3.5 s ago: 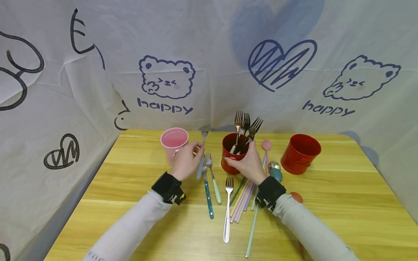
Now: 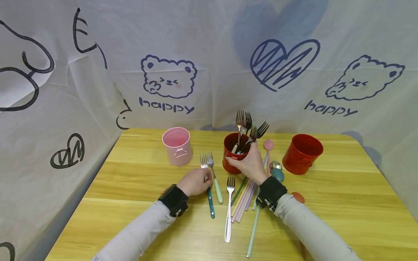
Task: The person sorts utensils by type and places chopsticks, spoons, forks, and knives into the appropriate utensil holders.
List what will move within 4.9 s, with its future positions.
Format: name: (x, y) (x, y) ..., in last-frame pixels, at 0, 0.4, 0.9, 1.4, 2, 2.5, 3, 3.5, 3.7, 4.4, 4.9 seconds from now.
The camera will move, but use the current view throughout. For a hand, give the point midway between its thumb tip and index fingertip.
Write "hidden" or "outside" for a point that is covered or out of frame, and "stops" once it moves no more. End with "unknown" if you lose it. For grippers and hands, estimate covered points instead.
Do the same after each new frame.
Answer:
fork with dark teal handle: (208, 187) (208, 187) (203, 187) (202, 186) (203, 186) (201, 185) (200, 179) (200, 173) (203, 167) (209, 148) (220, 125)
left hand: (209, 179) (209, 180) (206, 180) (203, 181) (202, 181) (201, 179) (202, 173) (203, 164) (205, 160) (211, 141) (221, 120)

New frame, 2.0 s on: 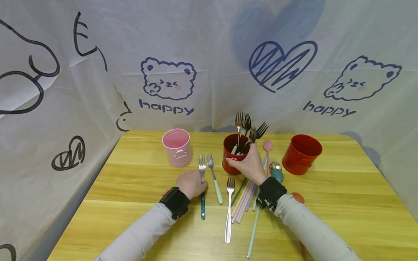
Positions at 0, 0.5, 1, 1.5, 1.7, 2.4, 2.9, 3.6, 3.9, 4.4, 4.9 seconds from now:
fork with dark teal handle: (202, 187) (201, 185) (200, 180) (200, 174) (203, 168) (209, 149) (219, 126) (230, 119) (235, 119) (238, 130) (234, 136)
left hand: (202, 182) (201, 180) (202, 174) (202, 165) (205, 161) (211, 142) (221, 121) (230, 119) (235, 120) (235, 134) (221, 141)

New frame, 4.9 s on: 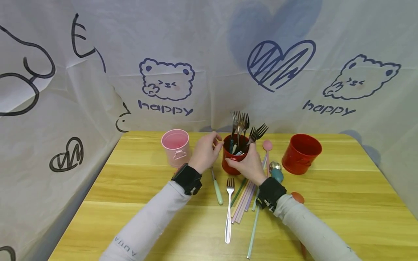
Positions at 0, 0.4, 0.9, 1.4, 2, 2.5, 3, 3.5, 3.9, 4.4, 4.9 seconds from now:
fork with mint green handle: (215, 181) (215, 181) (215, 181) (215, 180) (209, 183) (209, 184) (208, 183) (205, 183) stops
left hand: (220, 141) (212, 151) (210, 164) (215, 174) (212, 178) (211, 177) (209, 177) (206, 178) (205, 172) (204, 177) (205, 177)

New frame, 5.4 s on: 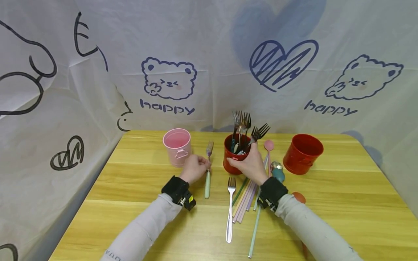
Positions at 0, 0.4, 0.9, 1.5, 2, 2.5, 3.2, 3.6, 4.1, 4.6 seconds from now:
fork with mint green handle: (208, 170) (208, 160) (210, 143) (224, 122) (237, 129) (241, 138) hidden hidden hidden hidden
left hand: (209, 164) (209, 154) (211, 138) (224, 120) (237, 127) (234, 136) (221, 147) (220, 159) (225, 182) (230, 198)

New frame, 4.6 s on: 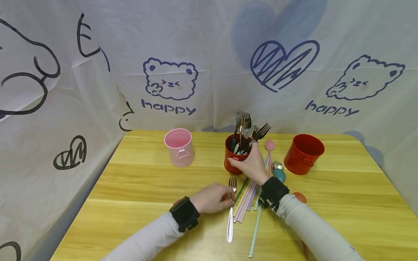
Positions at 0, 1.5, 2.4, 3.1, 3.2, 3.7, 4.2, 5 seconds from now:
all-silver metal fork: (231, 210) (222, 208) (219, 201) (211, 189) (211, 187) (208, 169) (212, 143) (233, 123)
left hand: (230, 198) (224, 203) (220, 194) (213, 183) (212, 180) (209, 164) (213, 142) (232, 124)

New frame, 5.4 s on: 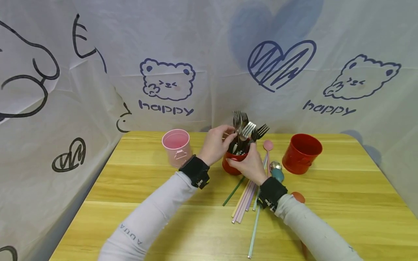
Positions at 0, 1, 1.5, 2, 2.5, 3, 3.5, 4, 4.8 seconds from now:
dark green chopstick: (238, 185) (238, 185) (238, 185) (238, 185) (238, 185) (240, 180) (241, 179) (240, 174) (245, 165)
red metal utensil holder: (236, 155) (234, 154) (228, 150) stops
left hand: (233, 133) (213, 162) (211, 169) (218, 177) (227, 178) (234, 179) (235, 178) (234, 181) (236, 173)
right hand: (233, 148) (231, 148) (226, 145) (243, 154) (282, 153) (310, 142) (299, 143) (298, 147) (295, 152)

